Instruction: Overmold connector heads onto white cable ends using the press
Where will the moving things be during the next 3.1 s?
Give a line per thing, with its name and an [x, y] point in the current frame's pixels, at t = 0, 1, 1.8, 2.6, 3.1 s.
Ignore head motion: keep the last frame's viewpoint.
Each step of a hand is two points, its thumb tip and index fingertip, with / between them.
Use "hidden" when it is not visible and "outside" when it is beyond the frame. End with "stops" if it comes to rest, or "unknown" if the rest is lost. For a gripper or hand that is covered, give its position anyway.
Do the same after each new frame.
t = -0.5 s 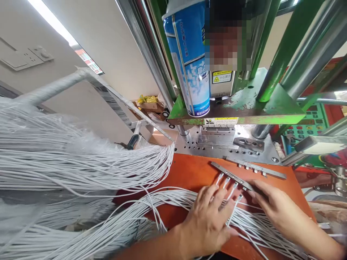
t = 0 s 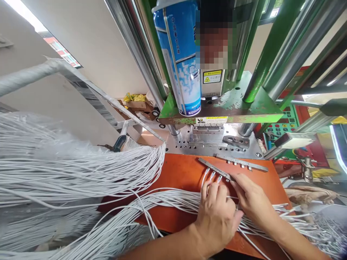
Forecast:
small bunch of white cables: [214, 188] [201, 240] [201, 241] [211, 171] [214, 164]
left hand: [242, 211]/[230, 203] [225, 185]/[225, 190] [228, 185]/[225, 190] [220, 138]/[216, 142] [206, 134]/[210, 128]

